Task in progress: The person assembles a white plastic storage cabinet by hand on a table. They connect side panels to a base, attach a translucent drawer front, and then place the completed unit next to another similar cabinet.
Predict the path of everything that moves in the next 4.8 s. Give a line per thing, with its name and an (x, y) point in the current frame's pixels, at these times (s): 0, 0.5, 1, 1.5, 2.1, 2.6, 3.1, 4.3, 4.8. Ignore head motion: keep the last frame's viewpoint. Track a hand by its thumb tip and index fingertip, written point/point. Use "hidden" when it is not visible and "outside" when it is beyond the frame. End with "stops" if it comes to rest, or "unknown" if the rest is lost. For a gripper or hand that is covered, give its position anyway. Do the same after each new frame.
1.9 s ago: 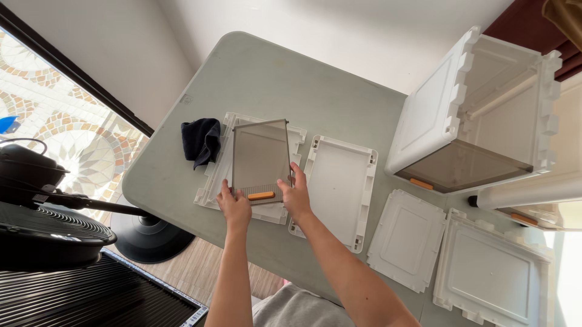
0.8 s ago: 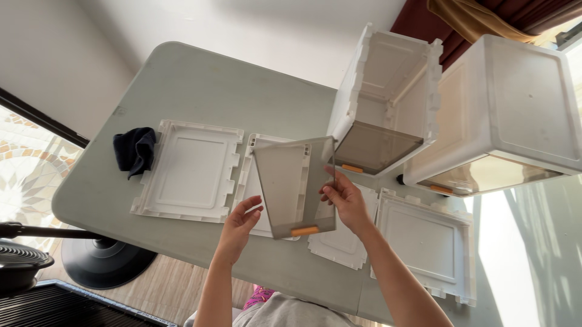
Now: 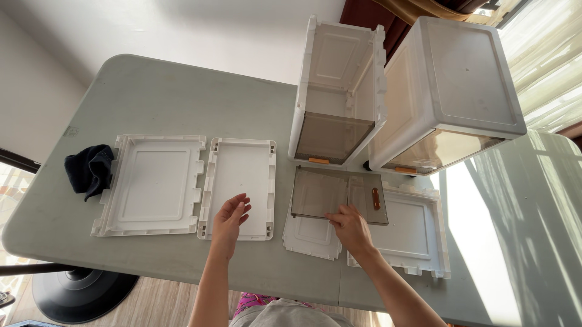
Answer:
large white side panel with tabs: (152, 185) (152, 185) (152, 185) (165, 183) (152, 178) (173, 140) (214, 124) (206, 155) (246, 159)
left hand: (242, 203)/(245, 196) (197, 200)/(200, 192) (114, 212)/(108, 204) (126, 220)/(119, 211) (95, 208)/(104, 208) (120, 187)/(125, 181) (158, 174)/(156, 162) (218, 217)/(205, 203) (211, 219)/(202, 208)
right hand: (330, 221)/(325, 216) (301, 209)/(294, 204) (203, 190)/(195, 189) (191, 191)/(207, 170) (193, 181)/(199, 162) (221, 141)/(233, 124) (262, 143)/(265, 125) (255, 144)/(233, 142) (269, 161)/(259, 159)

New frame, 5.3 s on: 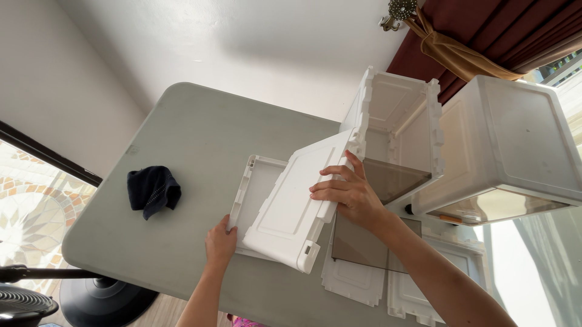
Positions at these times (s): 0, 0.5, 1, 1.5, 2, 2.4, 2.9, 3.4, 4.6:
large white side panel with tabs: (300, 199) (256, 177) (244, 168) (236, 158) (234, 154) (232, 156) (229, 156) (216, 153) (211, 150)
white base panel with corner sockets: (265, 208) (246, 198) (250, 202) stops
left hand: (235, 229)/(227, 215) (218, 211)/(216, 197) (201, 221)/(205, 191) (228, 205)/(224, 163) (222, 188)/(212, 151) (212, 185)/(209, 160) (205, 192)/(209, 163) (172, 187)/(171, 171) (180, 156)/(167, 134)
right hand: (320, 201)/(312, 199) (281, 177)/(270, 176) (266, 161)/(253, 160) (246, 151)/(237, 155) (232, 154)/(226, 158) (229, 154)/(223, 159) (230, 156)/(214, 146) (267, 137)/(294, 112) (219, 147)/(207, 144)

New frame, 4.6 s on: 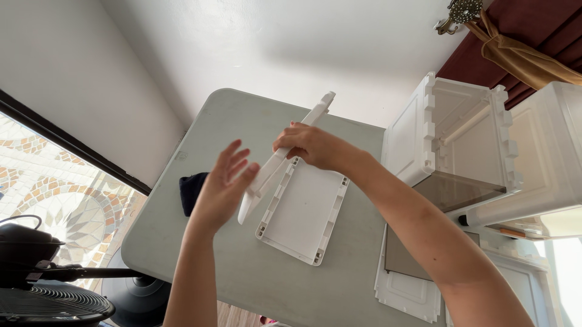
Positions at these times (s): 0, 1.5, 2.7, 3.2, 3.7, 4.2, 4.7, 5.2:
large white side panel with tabs: (278, 159) (281, 167) (294, 168) (288, 173) (303, 168) (307, 171) (307, 172) (302, 169)
left hand: (258, 165)/(238, 142) (262, 207)/(257, 166) (277, 207)/(277, 169) (258, 205)/(271, 174) (264, 161)/(280, 149) (262, 162)/(272, 158) stops
right hand: (286, 156)/(276, 153) (278, 176)/(267, 169) (293, 177)/(282, 171) (299, 161)/(291, 141) (333, 169)/(342, 156) (342, 166)/(346, 165) (345, 167)/(345, 165) (311, 169)/(311, 151)

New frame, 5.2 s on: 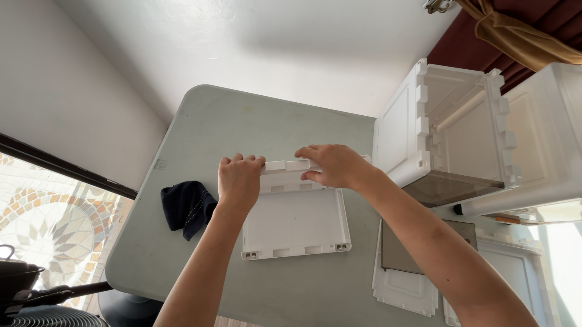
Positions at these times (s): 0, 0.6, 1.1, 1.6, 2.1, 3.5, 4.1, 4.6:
left hand: (247, 175)/(256, 169) (251, 177)/(258, 169) (259, 175)/(257, 167) (227, 152)/(236, 144) (227, 154)/(241, 161) (279, 195)/(277, 186) (370, 245)/(368, 240) (365, 268)/(360, 262)
right hand: (301, 178)/(299, 157) (286, 175)/(293, 168) (284, 175)/(294, 168) (254, 182)/(258, 166) (246, 178)/(254, 167) (380, 233)/(374, 222) (473, 266)/(473, 256) (458, 273)/(458, 263)

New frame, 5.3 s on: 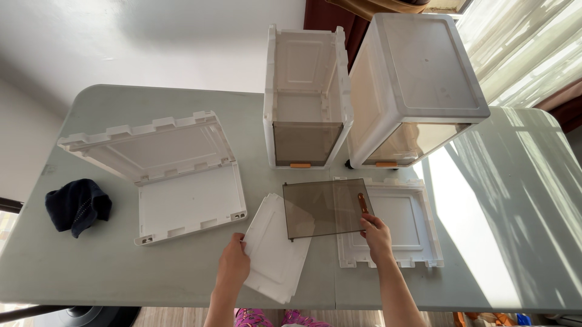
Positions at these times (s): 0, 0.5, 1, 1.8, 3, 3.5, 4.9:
large white side panel with tabs: (162, 150) (162, 150) (162, 150) (158, 151) (182, 175) (164, 188) (164, 190)
white base panel with corner sockets: (190, 201) (190, 201) (190, 201) (190, 201) (209, 224) (200, 219) (194, 213)
small white back panel: (276, 248) (233, 240) (239, 232) (243, 168) (254, 160) (225, 152) (198, 144)
left hand: (241, 244)/(242, 239) (190, 242)/(194, 233) (188, 221)/(198, 211) (167, 131)/(155, 102) (177, 157)/(163, 160) (158, 164)/(144, 171) (153, 160)/(151, 110)
right hand: (363, 219)/(362, 216) (353, 213)/(361, 205) (281, 183)/(280, 176) (261, 156)/(240, 144) (266, 144)/(258, 124) (239, 136)/(233, 126) (220, 133)/(210, 123)

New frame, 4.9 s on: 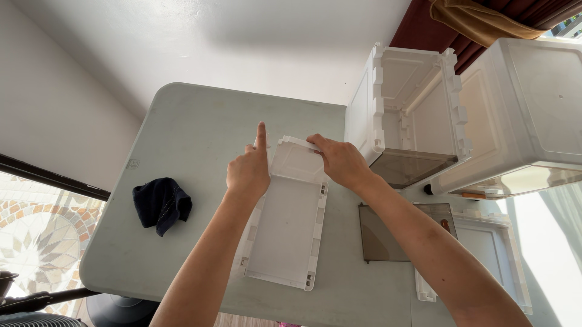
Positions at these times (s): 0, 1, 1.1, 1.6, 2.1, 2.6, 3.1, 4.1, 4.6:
left hand: (253, 172)/(257, 123) (246, 175)/(250, 123) (246, 175)/(249, 122) (245, 173)/(249, 123) (245, 174)/(251, 123) (249, 176)/(256, 124) (252, 174)/(259, 124) (255, 172)/(277, 131) (259, 168)/(277, 130)
right hand: (321, 152)/(312, 140) (317, 153)/(287, 139) (317, 153)/(288, 139) (317, 151)/(289, 137) (315, 154)/(287, 138) (313, 150)/(286, 138) (313, 151)/(287, 139) (280, 175)/(283, 168) (270, 174)/(271, 174)

